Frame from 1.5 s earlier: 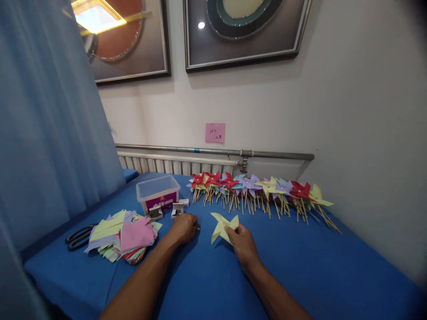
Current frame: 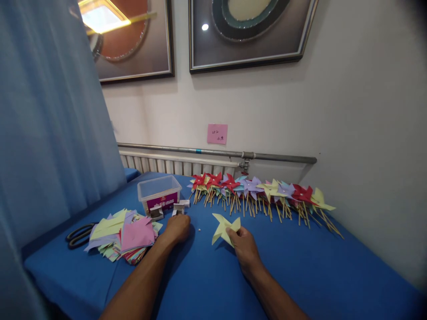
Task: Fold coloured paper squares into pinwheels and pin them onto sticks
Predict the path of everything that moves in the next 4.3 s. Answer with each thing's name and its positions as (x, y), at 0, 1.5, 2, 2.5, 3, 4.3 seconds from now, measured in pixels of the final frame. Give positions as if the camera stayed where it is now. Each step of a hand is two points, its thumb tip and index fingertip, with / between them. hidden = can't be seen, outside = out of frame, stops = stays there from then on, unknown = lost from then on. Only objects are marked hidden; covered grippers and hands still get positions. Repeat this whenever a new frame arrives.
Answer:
left hand: (186, 226)/(186, 227) (218, 230)/(217, 233) (216, 228)/(216, 234) (215, 230)/(216, 233) (214, 231)/(215, 234) (221, 229)/(215, 230)
right hand: (226, 226)/(223, 226) (221, 225)/(220, 226) (220, 226)/(220, 228) stops

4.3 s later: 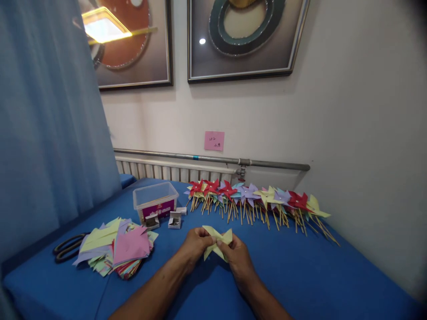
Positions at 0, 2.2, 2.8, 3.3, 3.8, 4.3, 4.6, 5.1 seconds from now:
yellow paper pinwheel: (218, 242) (223, 238) (226, 234) (229, 235) stops
thin wooden stick: hidden hidden (211, 230) (216, 242) (216, 242) (216, 243) hidden hidden
right hand: (215, 237)/(217, 237) (222, 235)/(220, 232) (224, 232)/(226, 231) stops

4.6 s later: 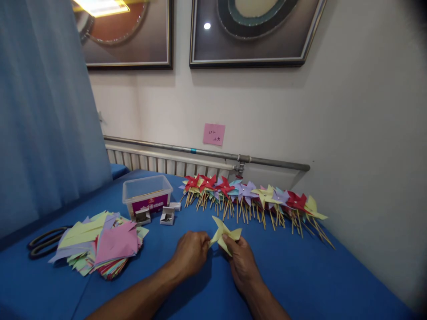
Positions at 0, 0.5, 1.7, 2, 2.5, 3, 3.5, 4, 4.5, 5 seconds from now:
yellow paper pinwheel: (225, 234) (225, 234) (225, 234) (224, 233) (224, 233) (225, 234) (226, 233) (228, 228) (208, 205) (206, 203)
thin wooden stick: hidden hidden hidden hidden hidden hidden hidden (217, 246) (203, 237) (204, 231)
left hand: (205, 242)/(210, 248) (206, 242)/(210, 247) (205, 243)/(209, 248) (206, 243)/(210, 248) (206, 243)/(210, 248) (206, 245)/(211, 249) (208, 246)/(213, 252) (212, 249)/(212, 256) (207, 228)/(203, 233) (207, 227)/(203, 233)
right hand: (221, 232)/(222, 228) (220, 234)/(222, 228) (221, 233)/(224, 228) (221, 232)/(223, 227) (221, 232)/(223, 228) (222, 232)/(224, 229) (222, 233)/(225, 227) (231, 225)/(231, 227) (204, 249)/(206, 259) (205, 252)/(205, 259)

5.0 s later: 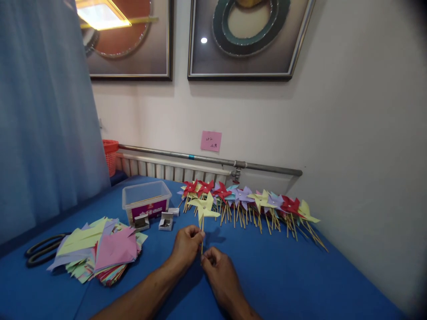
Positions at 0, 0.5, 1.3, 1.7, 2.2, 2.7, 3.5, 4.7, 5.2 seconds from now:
yellow paper pinwheel: (204, 207) (226, 195) (231, 190) stops
thin wooden stick: (202, 236) (226, 218) (230, 209) stops
pink paper square: (116, 248) (116, 248) (116, 248) (116, 248) (116, 248) (128, 239) (183, 228) (209, 241) (210, 245)
left hand: (205, 232)/(201, 238) (193, 222)/(193, 228) (190, 222)/(191, 227) (180, 233)/(181, 236) (172, 224)/(174, 227) (132, 238)/(128, 230) (183, 218)/(183, 225) (204, 228)/(197, 232) (201, 232)/(199, 236)
right hand: (204, 257)/(203, 263) (226, 231)/(225, 238) (231, 217)/(229, 223) (230, 218)/(230, 223) (202, 246)/(202, 254) (200, 246)/(199, 255) (208, 236)/(202, 237) (214, 235)/(211, 230) (210, 238)/(209, 234)

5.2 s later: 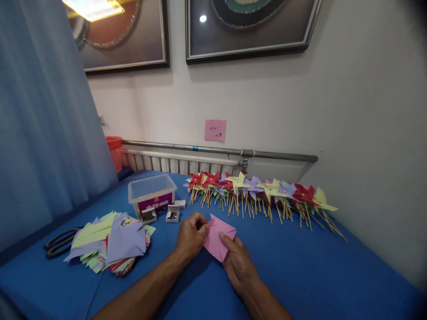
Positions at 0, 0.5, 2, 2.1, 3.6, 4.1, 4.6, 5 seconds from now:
left hand: (208, 224)/(206, 228) (208, 234)/(213, 236) (217, 233)/(206, 235) (215, 232)/(205, 234) (214, 230)/(206, 234) (214, 233)/(207, 235) stops

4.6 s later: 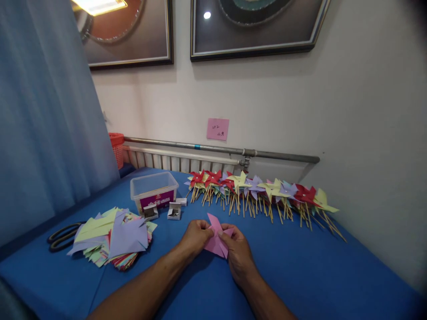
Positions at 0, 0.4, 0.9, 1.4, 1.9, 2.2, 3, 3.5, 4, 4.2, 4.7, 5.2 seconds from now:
pink paper square: (218, 236) (218, 236) (217, 237) (218, 237) (218, 237) (217, 238) (212, 228) (217, 233) (218, 234) (218, 234) (216, 237) (206, 223)
left hand: (216, 231)/(209, 233) (217, 231)/(210, 234) (216, 231)/(211, 234) (219, 231)/(210, 234) (219, 228)/(210, 232) (220, 233)/(209, 235) (212, 224)/(204, 226) (216, 230)/(207, 231) (219, 231)/(209, 233) (219, 230)/(210, 233) (218, 234)/(208, 233) (205, 221)/(198, 221)
right hand: (218, 229)/(221, 227) (218, 229)/(220, 228) (219, 227)/(222, 229) (217, 230)/(221, 229) (218, 229)/(222, 228) (217, 231)/(221, 229) (216, 229)/(215, 221) (216, 228)/(221, 225) (217, 229)/(221, 224) (216, 230)/(221, 225) (214, 232)/(218, 227) (211, 243)/(210, 225)

